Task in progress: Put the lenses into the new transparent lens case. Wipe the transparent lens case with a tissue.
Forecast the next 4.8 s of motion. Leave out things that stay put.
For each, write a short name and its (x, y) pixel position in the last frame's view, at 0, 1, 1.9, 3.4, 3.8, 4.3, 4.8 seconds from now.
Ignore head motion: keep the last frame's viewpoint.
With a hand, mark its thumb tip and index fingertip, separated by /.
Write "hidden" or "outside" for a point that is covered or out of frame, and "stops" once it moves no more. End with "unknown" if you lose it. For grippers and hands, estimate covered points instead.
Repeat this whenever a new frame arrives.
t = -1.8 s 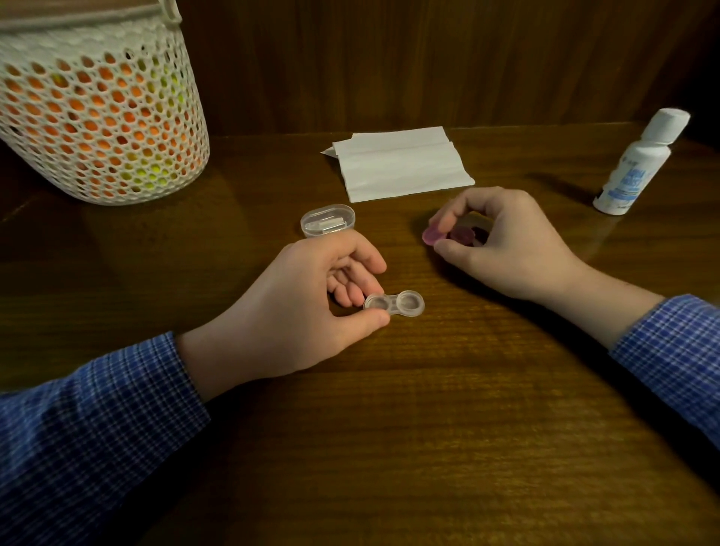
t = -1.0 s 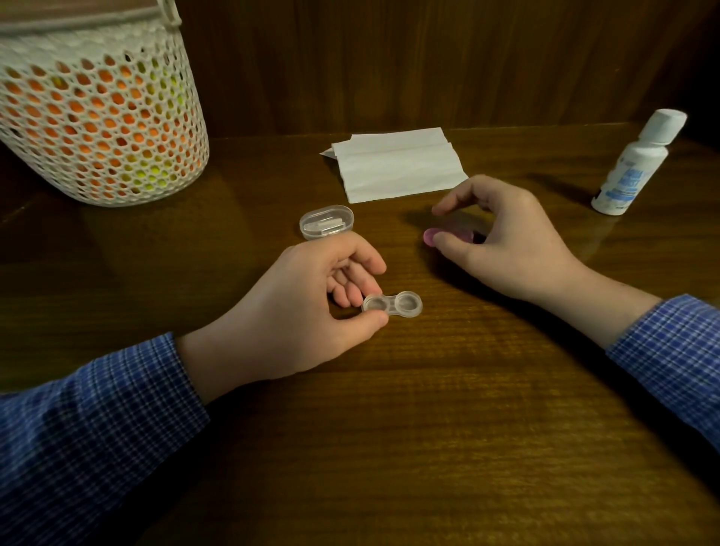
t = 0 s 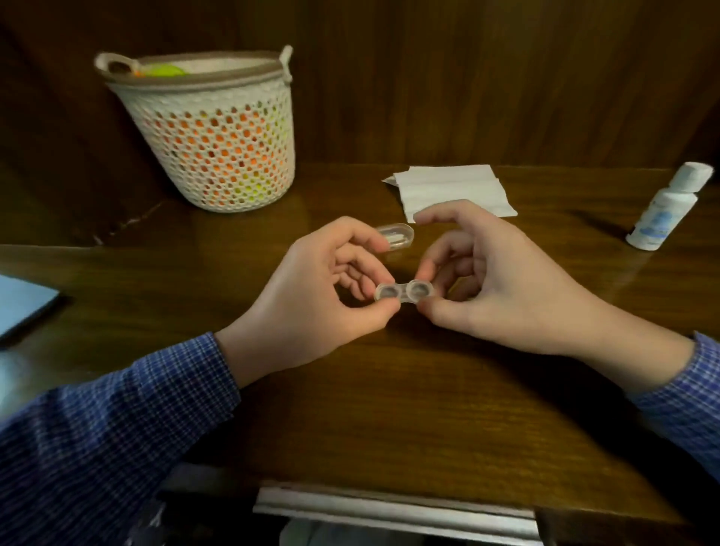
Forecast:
transparent double-well lens case: (404, 292) outside outside (146, 284) (418, 250) (444, 291) (442, 298)

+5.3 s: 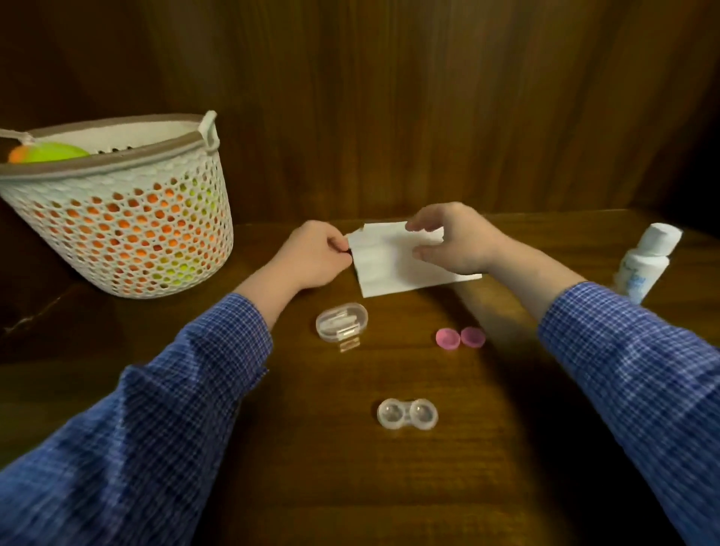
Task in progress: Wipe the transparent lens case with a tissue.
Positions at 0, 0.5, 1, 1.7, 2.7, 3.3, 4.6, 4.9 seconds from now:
white tissue sheet: (407, 259) (401, 259) (402, 233) (407, 203) (422, 243) (397, 412) (441, 402) (441, 411)
left hand: (350, 255)/(352, 245) (354, 233)/(360, 226) (360, 183)/(368, 181) (366, 185)/(373, 181) (349, 185)/(383, 186) (403, 246)/(424, 232) (373, 353)/(409, 366) (364, 352)/(404, 353)
right hand: (415, 249)/(406, 228) (410, 249)/(398, 236) (399, 224)/(389, 226) (429, 141)/(410, 128) (472, 196)/(478, 166) (448, 348)/(422, 379) (488, 331)/(482, 354) (497, 352)/(465, 344)

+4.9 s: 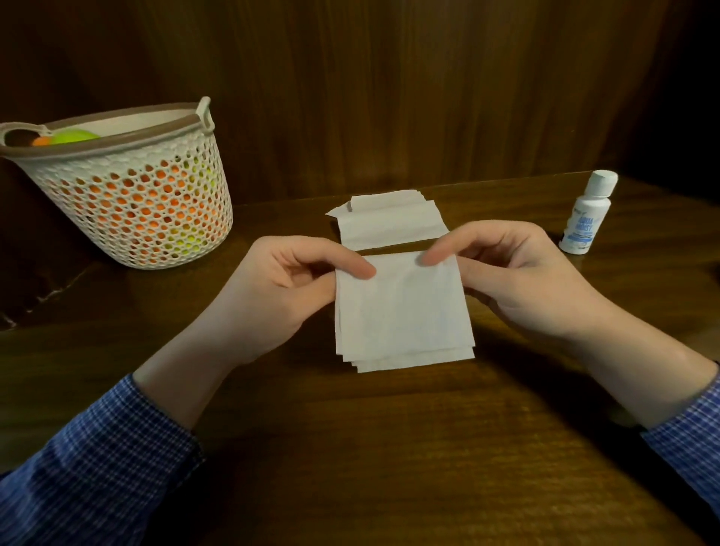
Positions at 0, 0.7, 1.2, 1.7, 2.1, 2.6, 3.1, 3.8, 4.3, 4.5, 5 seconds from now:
transparent double-well lens case: (390, 338) (390, 338) (390, 338) (390, 338) (390, 338) (390, 338) (390, 338) (388, 336) (377, 339) (377, 339) (383, 304)
white tissue sheet: (404, 308) (404, 309) (399, 290) (392, 285) (405, 297) (405, 309) (420, 308) (410, 324) (407, 344) (411, 342) (423, 309)
left hand: (343, 272)/(374, 268) (338, 278)/(372, 289) (382, 293)/(388, 261) (347, 284)/(365, 282) (345, 287)/(370, 313) (401, 315)/(402, 317) (374, 300)/(403, 300) (386, 345)/(390, 313) (383, 350)/(390, 338) (382, 348)/(388, 340) (387, 328)/(399, 303)
right hand: (446, 262)/(422, 260) (434, 255)/(427, 270) (424, 266)/(430, 228) (449, 282)/(420, 272) (443, 270)/(429, 282) (412, 300)/(394, 269) (428, 283)/(422, 292) (415, 328)/(393, 325) (401, 351)/(378, 345) (396, 352)/(378, 347) (401, 317)/(386, 307)

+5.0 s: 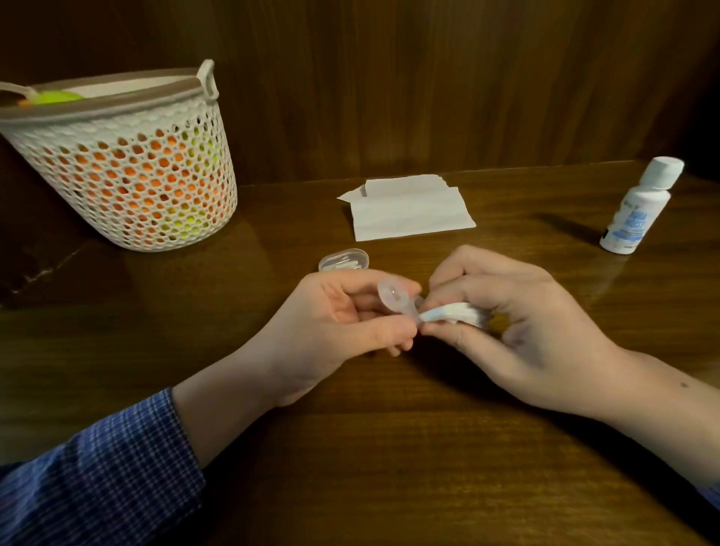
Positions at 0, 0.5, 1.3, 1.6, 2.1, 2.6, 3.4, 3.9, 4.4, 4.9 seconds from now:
transparent double-well lens case: (404, 305) (407, 311) (406, 306) (409, 288) (404, 346) (415, 339) (401, 323) (410, 310) (396, 307) (401, 340)
white tissue sheet: (453, 314) (440, 324) (444, 319) (449, 299) (437, 342) (439, 321) (431, 344) (444, 336) (440, 321) (427, 359)
left hand: (408, 334)/(422, 304) (407, 317)/(426, 338) (400, 322)/(418, 322) (412, 300)/(422, 301) (407, 323)/(438, 341) (401, 330)/(419, 300) (402, 307)/(432, 319) (404, 315)/(426, 300) (396, 304)/(422, 313) (405, 330)/(429, 342)
right hand: (426, 322)/(408, 309) (437, 311)/(411, 297) (409, 330)/(404, 341) (419, 311)/(410, 316) (428, 341)/(406, 339) (426, 326)/(408, 345) (424, 340)/(390, 329) (415, 341)/(402, 336) (437, 313)/(419, 298) (414, 361)/(395, 354)

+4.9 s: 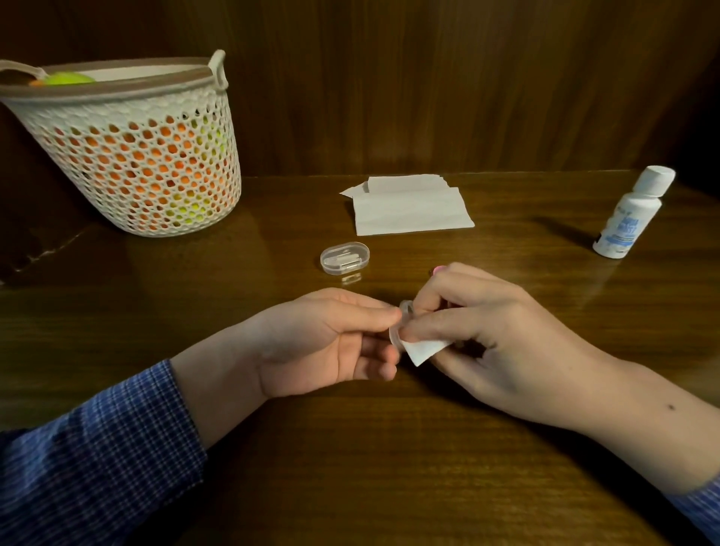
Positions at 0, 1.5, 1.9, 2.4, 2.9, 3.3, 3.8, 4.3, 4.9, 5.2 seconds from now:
transparent double-well lens case: (401, 325) (404, 302) (401, 314) (407, 313) (401, 292) (400, 287) (404, 289) (411, 299) (405, 290) (414, 293)
white tissue sheet: (423, 348) (425, 325) (430, 341) (450, 328) (451, 290) (438, 309) (451, 287) (449, 289) (444, 308) (451, 306)
left hand: (404, 319)/(426, 332) (403, 298)/(422, 308) (407, 311)/(435, 323) (410, 311)/(427, 322) (403, 295)/(423, 291) (400, 307)/(409, 292) (402, 299)/(418, 284) (409, 303)/(429, 297) (407, 306)/(411, 291) (412, 315)/(414, 280)
right hand: (411, 349)/(392, 342) (432, 307)/(396, 299) (417, 338)/(391, 333) (415, 340)/(404, 340) (423, 298)/(414, 291) (413, 306)/(418, 345) (437, 286)/(421, 300) (430, 292)/(411, 294) (423, 303)/(409, 304) (426, 299)/(421, 294)

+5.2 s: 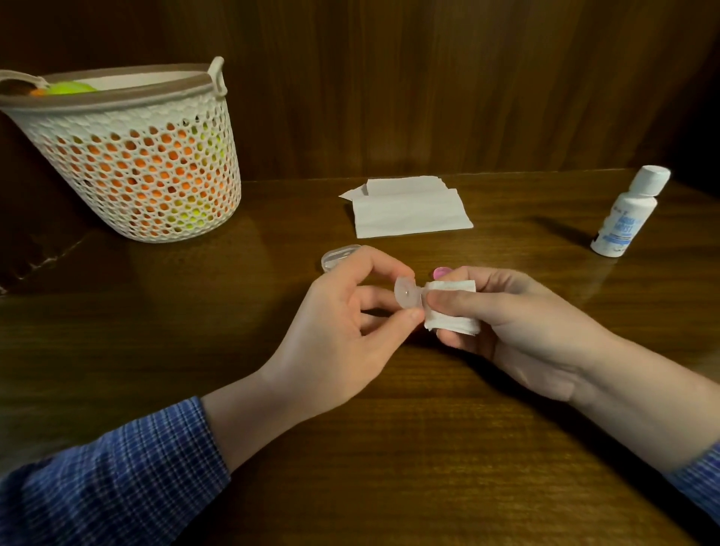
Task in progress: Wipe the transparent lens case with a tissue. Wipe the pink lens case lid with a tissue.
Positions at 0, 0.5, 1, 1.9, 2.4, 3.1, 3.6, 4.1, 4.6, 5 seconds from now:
transparent double-well lens case: (415, 295) (420, 320) (420, 317) (421, 310) (411, 296) (409, 305) (406, 296) (380, 312) (344, 302) hidden
pink lens case lid: (469, 273) (469, 273) (469, 273) (469, 273) (469, 273) (469, 273) (469, 273) (469, 273) (469, 273) (466, 295)
white tissue sheet: (452, 307) (464, 298) (452, 297) (451, 321) (441, 321) (459, 297) (444, 322) (500, 256) (499, 262) (493, 277)
left hand: (413, 317)/(415, 282) (417, 302)/(437, 316) (418, 320)/(434, 287) (414, 319)/(424, 277) (407, 309)/(412, 275) (397, 300)/(422, 284) (394, 292)/(406, 272) (382, 323)/(384, 284) (352, 301)/(357, 259) (430, 331)/(430, 302)
right hand: (427, 300)/(422, 296) (429, 302)/(432, 297) (431, 288)/(416, 288) (422, 318)/(415, 297) (415, 327)/(413, 312) (443, 298)/(436, 288) (422, 322)/(416, 321) (485, 255)/(470, 244) (490, 251)/(483, 253) (478, 269)/(471, 271)

